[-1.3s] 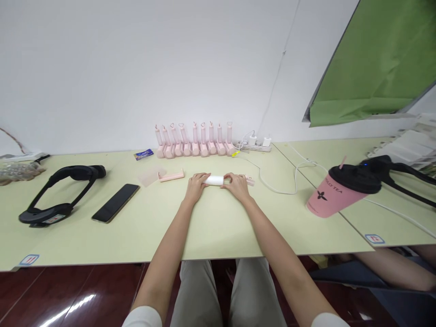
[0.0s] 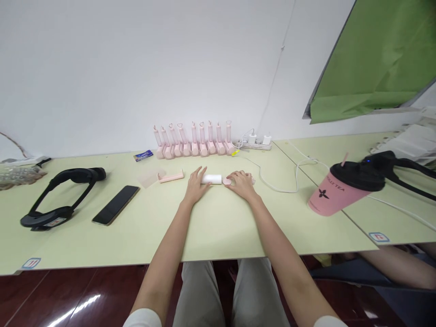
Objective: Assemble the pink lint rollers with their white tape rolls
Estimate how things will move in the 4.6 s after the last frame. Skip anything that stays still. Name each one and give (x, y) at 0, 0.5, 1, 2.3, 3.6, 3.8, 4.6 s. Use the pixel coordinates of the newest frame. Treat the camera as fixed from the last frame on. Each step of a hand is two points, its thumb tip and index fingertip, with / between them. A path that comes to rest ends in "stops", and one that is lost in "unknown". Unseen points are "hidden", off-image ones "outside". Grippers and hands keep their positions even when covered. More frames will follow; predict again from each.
white tape roll: (212, 179) (212, 179) (219, 171) (218, 174) (233, 173) (231, 174) (218, 174)
round pink end cap: (227, 182) (228, 182) (233, 170) (222, 172) hidden hidden hidden
round pink end cap: hidden hidden (195, 181) (195, 181) (228, 175) (230, 174) hidden
left hand: (209, 182)/(205, 168) (201, 176)/(199, 168) (222, 176)/(219, 167) (220, 176)/(221, 168) (229, 180)/(225, 170) (229, 180)/(228, 170) (209, 174)/(209, 173)
right hand: (226, 184)/(228, 177) (227, 185)/(226, 172) (231, 172)/(235, 165) (222, 174)/(221, 168) (238, 166)/(232, 168) (236, 167)/(231, 169) (228, 174)/(227, 171)

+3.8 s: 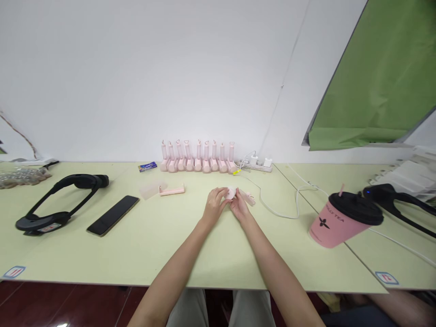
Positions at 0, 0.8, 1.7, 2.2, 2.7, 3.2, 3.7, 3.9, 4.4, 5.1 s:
white tape roll: (232, 193) (219, 192) stops
translucent pink handle tube: (248, 198) (248, 198) (248, 198) (215, 195) (219, 200) (219, 200) (223, 203) (225, 207) (225, 207) (220, 209)
pink handle plug with loop: (252, 199) (252, 199) (252, 199) (245, 194) (237, 196) (227, 197) (230, 202) (232, 206) (231, 208) (229, 203)
left hand: (229, 200)/(229, 190) (210, 191)/(209, 191) (216, 196)/(224, 188) (209, 198)/(211, 194) (212, 202)/(213, 198) (211, 203)/(212, 199) (215, 206)/(216, 203) (218, 207)/(218, 206) (219, 208)/(219, 207) (218, 214)/(217, 214)
right hand: (236, 187)/(231, 188) (229, 193)/(228, 190) (226, 196)/(223, 192) (242, 196)/(241, 193) (230, 196)/(224, 185) (229, 200)/(223, 192) (231, 203)/(230, 202) (232, 205)/(232, 206) (234, 208)/(232, 208) (230, 209)/(229, 209)

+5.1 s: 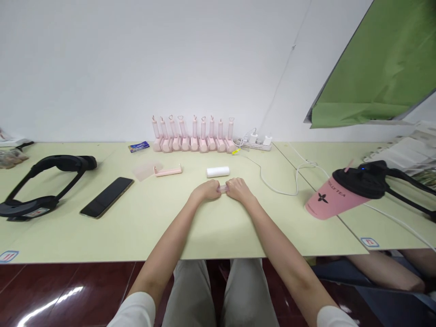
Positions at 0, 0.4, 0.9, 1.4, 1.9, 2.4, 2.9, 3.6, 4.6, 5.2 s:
translucent pink handle tube: (223, 189) (221, 181) (226, 185) (226, 186) (225, 187) (218, 180) (225, 185) (226, 187) (227, 187) (239, 191)
pink handle plug with loop: (230, 182) (228, 179) (232, 185) (232, 185) (231, 185) (244, 178) (232, 183) (231, 186) hidden (249, 187)
left hand: (218, 194)/(217, 194) (213, 181)/(214, 180) (217, 185)/(217, 185) (217, 186)/(217, 187) (218, 187)/(218, 188) (211, 184)/(209, 185) (218, 184)/(217, 185) (219, 186)/(219, 188) (220, 187)/(221, 188) (241, 209)/(231, 211)
right hand: (230, 188)/(229, 188) (229, 181)/(226, 178) (232, 184)/(232, 185) (232, 185)/(232, 186) (232, 185)/(232, 185) (245, 179)/(245, 182) (234, 182)/(233, 185) (234, 186)/(233, 186) (234, 185)/(233, 186) (253, 184)/(250, 185)

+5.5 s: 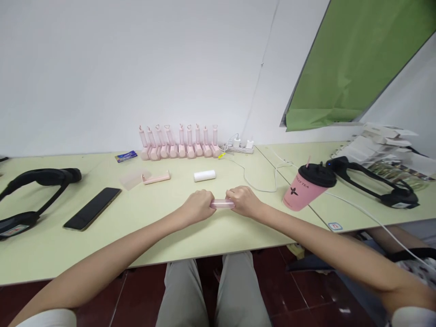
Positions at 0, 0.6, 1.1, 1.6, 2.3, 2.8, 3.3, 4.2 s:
white tape roll: (204, 175) (204, 175) (204, 175) (204, 175) (204, 175) (204, 175) (204, 175) (198, 168)
translucent pink handle tube: (221, 203) (212, 179) (216, 184) (219, 188) (220, 193) (220, 194) (215, 183) (240, 172)
pink handle plug with loop: (228, 183) (225, 180) (223, 183) (226, 187) (226, 194) (226, 194) (231, 189) (240, 180)
left hand: (211, 205)/(209, 209) (210, 182)/(205, 181) (213, 188)/(210, 185) (217, 192)/(214, 189) (214, 197)/(212, 197) (213, 195)/(213, 198) (213, 184)/(212, 175) (185, 174)/(182, 172)
right hand: (230, 199)/(228, 199) (228, 181)/(224, 181) (226, 183)/(222, 183) (228, 187)/(227, 188) (228, 193)/(226, 195) (228, 194)/(227, 196) (221, 186)/(220, 183) (207, 173)/(204, 166)

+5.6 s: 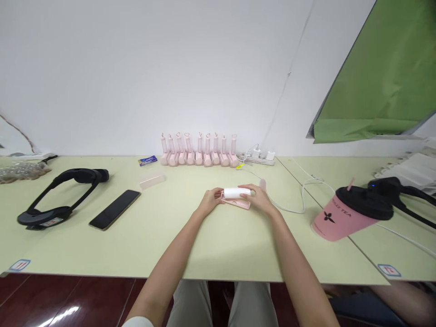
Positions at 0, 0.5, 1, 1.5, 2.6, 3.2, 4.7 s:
white tape roll: (236, 193) (235, 193) (230, 190) (225, 190) (234, 197) (236, 197) (208, 188)
pink roller frame: (236, 203) (236, 203) (231, 199) (229, 198) (234, 214) (236, 213) (214, 189)
translucent pink handle tube: (263, 185) (263, 185) (263, 185) (263, 185) (263, 185) (263, 185) (225, 191)
left hand: (225, 203)/(225, 190) (225, 203)/(228, 188) (227, 203)/(223, 183) (233, 202)/(228, 183) (240, 208)/(233, 191) (241, 208)/(234, 191) (213, 181)/(212, 180)
right hand: (243, 194)/(240, 187) (241, 190)/(239, 188) (239, 187)/(236, 181) (230, 191)/(231, 187) (238, 188)/(236, 189) (239, 188)/(236, 189) (230, 197)/(229, 190)

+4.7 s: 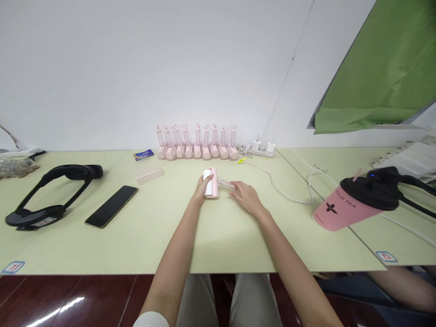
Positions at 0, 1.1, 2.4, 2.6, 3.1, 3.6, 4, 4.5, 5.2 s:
white tape roll: (208, 183) (215, 189) (218, 184) (217, 186) (218, 184) (218, 186) (216, 191) (216, 183) (150, 154)
pink roller frame: (215, 183) (222, 190) (225, 186) (224, 189) (224, 186) (225, 188) (222, 193) (222, 188) (147, 151)
translucent pink handle tube: (226, 185) (230, 192) (233, 191) (233, 192) (233, 190) (234, 190) (231, 195) (231, 192) (139, 137)
translucent roller cover: (150, 176) (150, 176) (215, 182) (214, 184) (213, 183) (214, 184) (215, 191) (216, 186) (151, 155)
left hand: (213, 175)/(212, 174) (217, 177)/(218, 178) (215, 184)/(209, 168) (216, 186)/(209, 170) (212, 183)/(206, 167) (214, 191)/(206, 168) (217, 201)/(210, 177) (224, 200)/(219, 178) (149, 152)/(142, 152)
right hand: (231, 191)/(229, 184) (231, 194)/(233, 195) (233, 192)/(235, 197) (233, 194)/(237, 199) (233, 193)/(237, 195) (234, 194)/(238, 193) (230, 198)/(235, 197) (231, 193)/(230, 192) (236, 186)/(233, 191)

